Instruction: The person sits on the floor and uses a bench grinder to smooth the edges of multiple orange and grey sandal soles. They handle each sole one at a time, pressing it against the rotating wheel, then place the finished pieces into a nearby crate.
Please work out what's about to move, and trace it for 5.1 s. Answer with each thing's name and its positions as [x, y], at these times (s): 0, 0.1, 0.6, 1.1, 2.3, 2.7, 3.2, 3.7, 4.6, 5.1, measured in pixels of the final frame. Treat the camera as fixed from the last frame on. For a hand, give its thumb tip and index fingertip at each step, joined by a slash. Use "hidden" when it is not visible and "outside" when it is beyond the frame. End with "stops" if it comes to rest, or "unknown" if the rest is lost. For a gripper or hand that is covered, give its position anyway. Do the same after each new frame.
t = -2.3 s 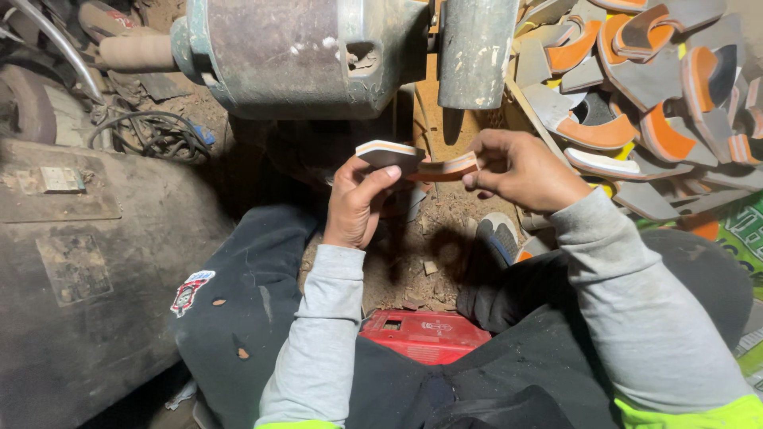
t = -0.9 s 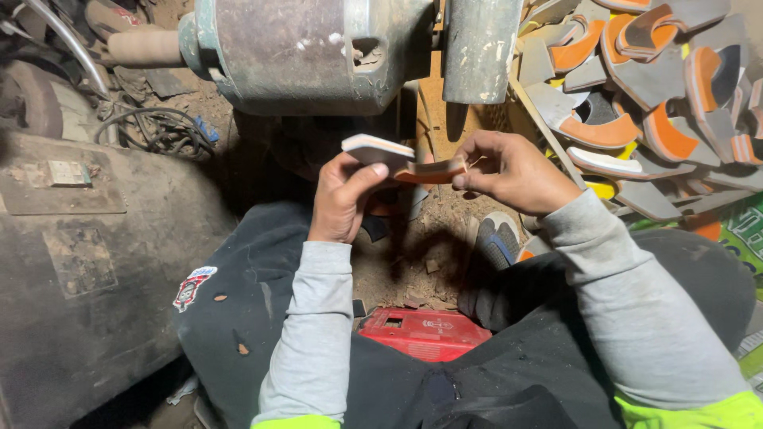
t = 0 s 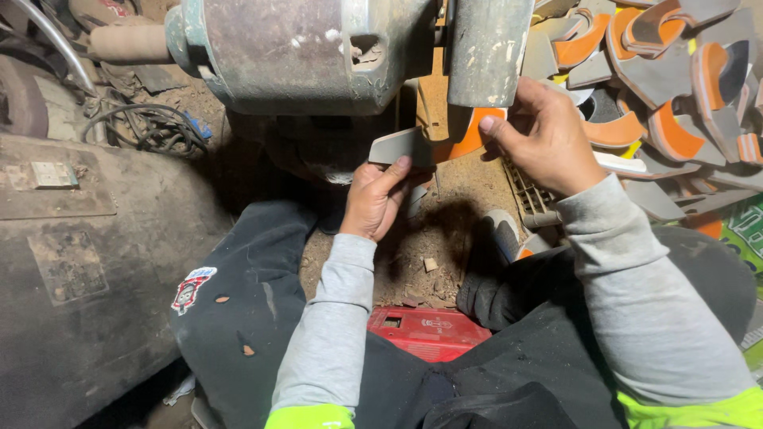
orange and grey curved sole piece: [434, 149] [432, 150] [424, 164] [454, 141] [418, 167] [421, 167] [442, 146] [427, 161] [452, 144] [429, 162]
left hand: [405, 160]/[413, 144] [399, 161]/[407, 148] [401, 186]/[408, 158] [412, 154]/[434, 151] [377, 161]/[388, 163] [393, 171]/[397, 150] [404, 154]/[416, 156] [388, 162]/[386, 177] [421, 154]/[440, 153] [395, 166]/[407, 161]
right hand: [486, 120]/[485, 100] [481, 129]/[477, 107] [472, 166]/[469, 149] [504, 102]/[509, 110] [464, 160]/[473, 162] [474, 176]/[476, 166] [495, 117]/[503, 126] [469, 149]/[479, 150] [505, 102]/[512, 103] [471, 136]/[480, 132]

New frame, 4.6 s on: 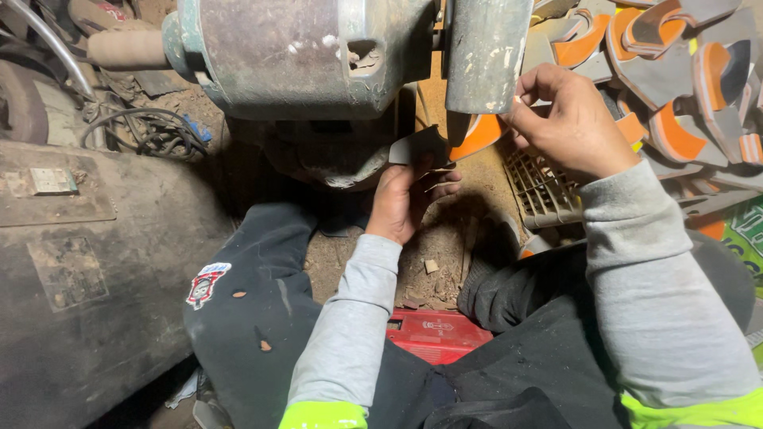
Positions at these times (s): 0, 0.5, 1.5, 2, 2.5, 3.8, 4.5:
orange and grey curved sole piece: [451, 147] [428, 165] [653, 123] [697, 77] stops
orange and grey curved sole piece: hidden hidden hidden hidden hidden [506, 163] [489, 116]
left hand: [421, 156]/[440, 155] [395, 168]/[406, 163] [396, 239]/[397, 224] [365, 231]/[361, 225] [395, 214]/[394, 197] [488, 221]/[482, 196] [525, 198]/[541, 197]
right hand: [504, 104]/[512, 104] [471, 139]/[479, 134] [702, 68]/[718, 65] [725, 87]/[732, 84] [646, 76]/[648, 76] [491, 160]/[494, 142] [485, 127]/[489, 90]

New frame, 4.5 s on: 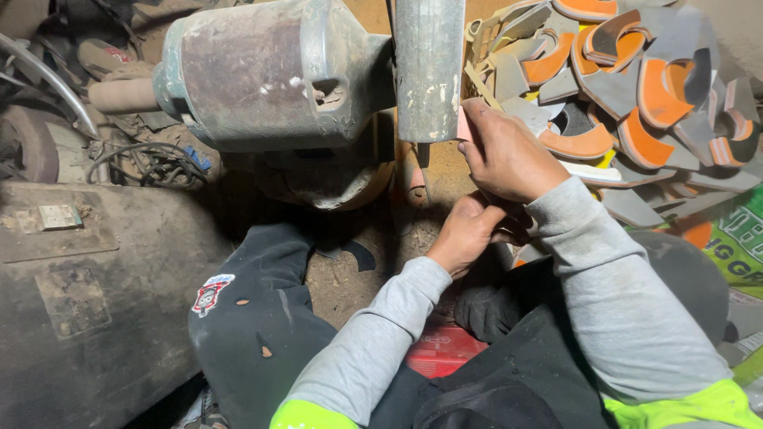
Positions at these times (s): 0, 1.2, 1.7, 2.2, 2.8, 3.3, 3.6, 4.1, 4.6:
orange and grey curved sole piece: [467, 133] [462, 150] [478, 166] [464, 169] [459, 164] [455, 168] [457, 178] [453, 180] [448, 172]
left hand: [509, 209]/[526, 208] [509, 217]/[522, 221] [500, 224]/[491, 199] [520, 209]/[507, 190] [519, 207]/[512, 186] [492, 221]/[500, 198] [483, 211]/[488, 187] [461, 198]/[471, 182] [453, 183]/[452, 170]
right hand: [463, 145]/[464, 109] [455, 152]/[460, 120] [468, 180]/[481, 152] [465, 182]/[460, 149] [459, 174]/[455, 136] [454, 159]/[465, 147] [459, 150]/[457, 130] [457, 144]/[458, 125] [455, 132]/[457, 113]

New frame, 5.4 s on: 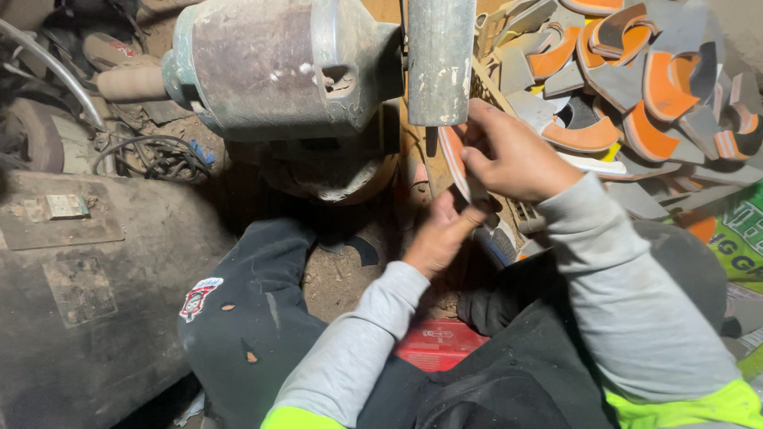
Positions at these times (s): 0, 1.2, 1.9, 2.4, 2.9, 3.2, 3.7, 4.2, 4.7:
orange and grey curved sole piece: [460, 170] [462, 172] [453, 164] [453, 159] [466, 179] [486, 196] [484, 196] [477, 190] [478, 184]
left hand: [487, 207]/[486, 182] [494, 210]/[496, 181] [460, 171]/[469, 169] [458, 161]/[471, 168] [515, 224]/[496, 193] [505, 237]/[474, 216] [501, 229]/[481, 210] [490, 222]/[477, 196] [510, 226]/[498, 202]
right hand: [462, 151]/[462, 129] [454, 143]/[460, 127] [453, 129]/[451, 110] [448, 120]/[453, 94] [474, 170]/[457, 141] [500, 186]/[479, 167] [499, 183]/[483, 171] [490, 183]/[469, 153] [475, 176]/[464, 137]

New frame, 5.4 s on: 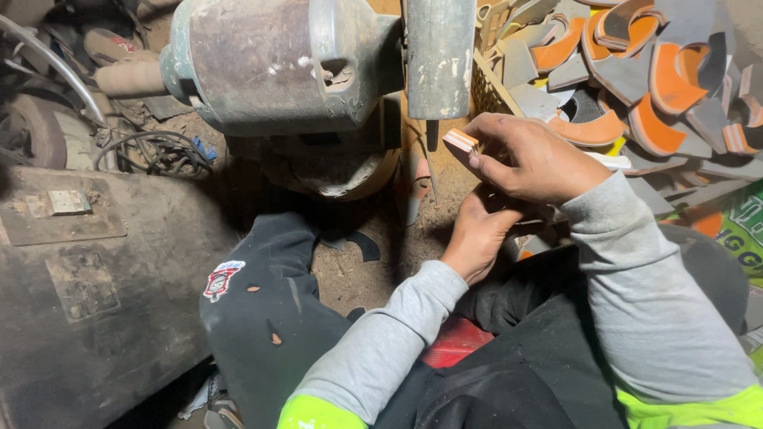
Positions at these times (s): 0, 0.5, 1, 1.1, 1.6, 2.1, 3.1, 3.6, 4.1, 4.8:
orange and grey curved sole piece: [470, 155] [476, 176] [474, 180] [486, 185] [496, 182] [483, 186] [464, 139] [467, 138] [456, 142] [453, 150]
left hand: [519, 214]/[519, 178] [515, 213]/[499, 181] [504, 211]/[502, 193] [506, 222]/[509, 209] [503, 212]/[503, 203] [504, 224]/[509, 217] [528, 179]/[543, 167] [524, 177]/[537, 164] [493, 197]/[501, 171] [457, 173]/[457, 160]
right hand: [472, 159]/[465, 135] [490, 149]/[488, 135] [483, 157]/[483, 142] [480, 166]/[489, 145] [484, 176]/[505, 149] [478, 171]/[498, 164] [486, 142]/[475, 125] [476, 143]/[481, 122] [459, 128]/[470, 113] [455, 95]/[464, 76]

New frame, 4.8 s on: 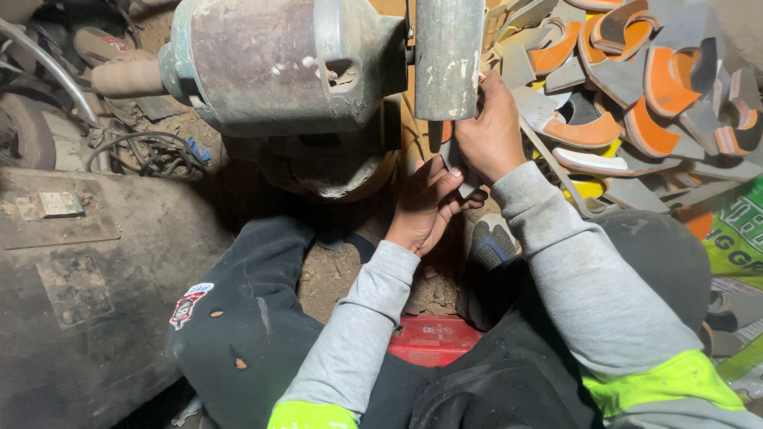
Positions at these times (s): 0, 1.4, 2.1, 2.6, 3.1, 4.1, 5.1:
orange and grey curved sole piece: [452, 151] [475, 177] [461, 142] [464, 154] [458, 147] [484, 167] [465, 137]
left hand: [456, 174]/[455, 162] [500, 210]/[506, 194] [530, 167]/[537, 155] [479, 177]/[480, 175] [456, 153]/[465, 143] [505, 200]/[506, 192] [522, 170]/[552, 169]
right hand: [455, 97]/[463, 78] [469, 161]/[469, 148] [463, 131]/[481, 106] [461, 114]/[475, 104] [447, 82]/[461, 74] [478, 135]/[481, 140] [466, 140]/[486, 131]

